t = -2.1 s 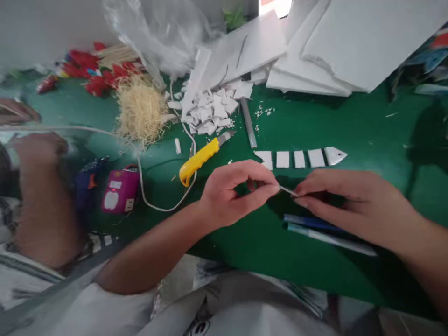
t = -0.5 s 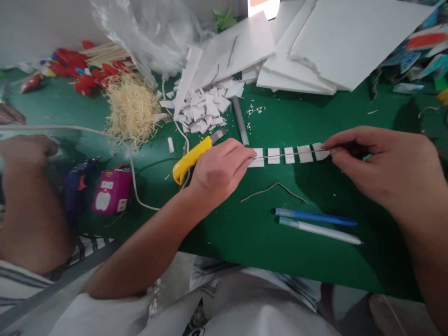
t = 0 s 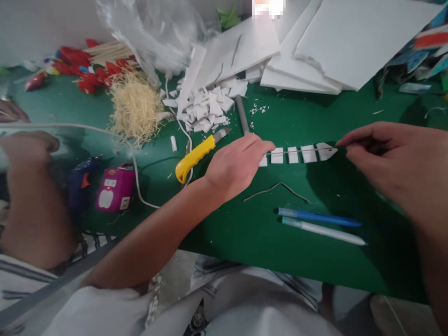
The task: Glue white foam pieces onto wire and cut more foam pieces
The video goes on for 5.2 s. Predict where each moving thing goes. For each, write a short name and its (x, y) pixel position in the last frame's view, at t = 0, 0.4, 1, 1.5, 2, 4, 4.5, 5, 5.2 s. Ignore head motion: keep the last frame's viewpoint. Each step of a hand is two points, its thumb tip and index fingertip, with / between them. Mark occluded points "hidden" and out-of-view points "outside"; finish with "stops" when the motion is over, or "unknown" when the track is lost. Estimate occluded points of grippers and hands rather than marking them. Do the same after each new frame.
thin gray wire: (298, 151) (298, 152) (298, 154) (297, 155) (293, 161) (305, 158) (302, 160) (314, 146) (322, 144)
left hand: (259, 154)/(271, 151) (262, 154)/(267, 156) (260, 155)/(265, 154) (266, 154)/(269, 149) (273, 158)/(277, 149) (308, 157)/(307, 164) (308, 156)/(310, 163) (318, 139)/(315, 146) (323, 144)/(317, 150)
right hand: (351, 150)/(341, 148) (349, 155)/(340, 152) (343, 156)/(333, 156) (339, 156)/(328, 154) (333, 156)/(326, 156) unknown

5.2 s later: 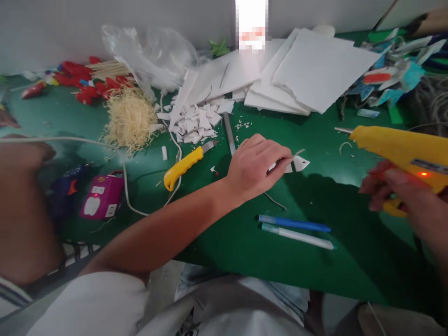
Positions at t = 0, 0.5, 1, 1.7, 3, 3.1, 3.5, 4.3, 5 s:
thin gray wire: (290, 158) (303, 160) (316, 184) (329, 200) (297, 163) stops
yellow hot glue gun: (410, 161) (375, 169) (378, 166) (372, 165) (366, 166) (368, 165) (370, 161) (364, 164) (357, 166)
left hand: (291, 158)/(288, 163) (300, 169)/(300, 171) (308, 187)/(308, 189) (320, 198)/(319, 205) (290, 162)/(290, 165) (290, 162)/(288, 166) (291, 162)/(288, 168) (288, 160)/(285, 166) (286, 160)/(287, 163)
right hand: (370, 165)/(372, 180) (347, 174)/(345, 191) (363, 173)/(344, 179) (350, 172)/(341, 181) (343, 166)/(337, 181) (347, 165)/(338, 181) (352, 160)/(340, 182) (341, 166)/(342, 187) (341, 172)/(342, 183)

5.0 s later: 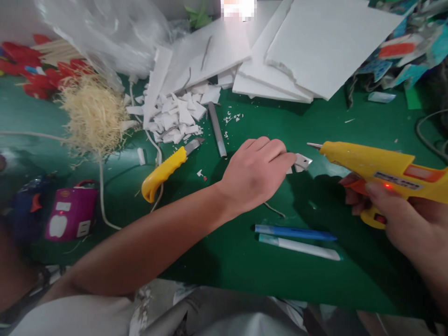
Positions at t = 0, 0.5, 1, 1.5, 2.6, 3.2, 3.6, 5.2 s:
thin gray wire: (296, 164) (297, 159) (296, 159) (290, 154) (296, 153) (295, 155) (294, 156) hidden
yellow hot glue gun: (379, 171) (389, 177) (386, 180) (382, 183) (400, 177) (390, 182) (383, 185) (376, 184)
left hand: (286, 160)/(286, 163) (284, 157)/(283, 163) (284, 158)/(283, 160) (280, 151)/(279, 155) (286, 153)/(300, 150) (283, 158)/(301, 154) (286, 157)/(306, 143) (282, 155)/(307, 144)

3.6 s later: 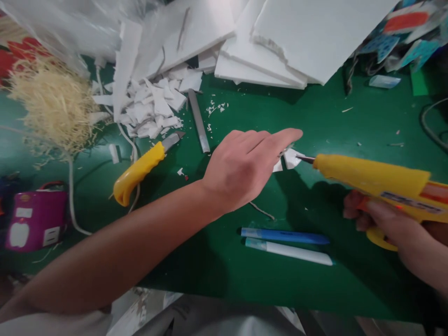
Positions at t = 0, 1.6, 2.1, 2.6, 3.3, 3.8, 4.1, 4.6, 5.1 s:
yellow hot glue gun: (385, 187) (376, 183) (382, 183) (389, 182) (367, 184) (384, 179) (378, 180) (368, 180) (368, 181)
left hand: (274, 153)/(298, 137) (270, 151)/(299, 138) (270, 151)/(298, 137) (270, 152)/(298, 136) (272, 152)/(299, 136) (280, 157)/(280, 159) (280, 157)/(280, 159) (278, 156)/(279, 159) (278, 160)/(287, 147)

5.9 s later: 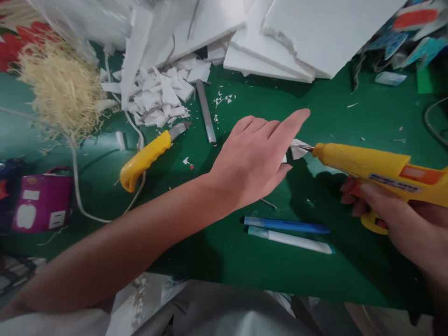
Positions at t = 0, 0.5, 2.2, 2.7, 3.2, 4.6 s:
thin gray wire: hidden hidden (310, 140) (303, 142) (291, 142) (293, 135)
yellow hot glue gun: (374, 170) (384, 169) hidden hidden hidden (428, 168)
pointed white foam fish head: (299, 149) (299, 149) (320, 143) stops
small white foam square: (284, 159) hidden hidden hidden (278, 151) (282, 147)
left hand: (283, 157)/(311, 120) (289, 152)/(317, 115) (305, 143)/(306, 140) (305, 150)/(309, 131) (274, 156)/(288, 137) (277, 150)/(274, 145)
right hand: (356, 185)/(351, 196) (364, 183)/(358, 182) unknown

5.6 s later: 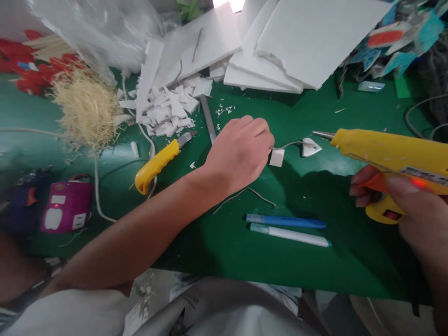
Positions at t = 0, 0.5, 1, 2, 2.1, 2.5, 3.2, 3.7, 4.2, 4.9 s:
thin gray wire: (281, 147) (282, 163) (278, 156) (284, 145) (285, 145) (287, 146) (286, 147) (285, 148) (279, 177) (279, 175)
yellow hot glue gun: (395, 161) (403, 159) (417, 142) (407, 140) (404, 141) (404, 143) (406, 145) (411, 149) (417, 149) (413, 149)
small white foam square: (277, 158) (277, 158) (270, 165) (270, 154) (271, 155) (272, 158) (285, 154) (278, 148) (281, 142) (281, 148)
left hand: (263, 146)/(262, 153) (265, 162)/(265, 168) (258, 151)/(256, 159) (266, 153)/(278, 145) (266, 153)/(283, 143) (264, 156)/(283, 144) (277, 158)/(310, 135) (284, 152)/(288, 149) (290, 196)/(291, 183) (272, 151)/(296, 133)
right hand: (377, 172)/(365, 178) (384, 165)/(370, 174) (400, 158)/(380, 166) (375, 144)/(374, 154) (372, 145)/(372, 154) (365, 150)/(373, 157) (385, 159)/(372, 162) (379, 154)/(371, 168) (390, 158)/(376, 166) (394, 161)/(376, 166)

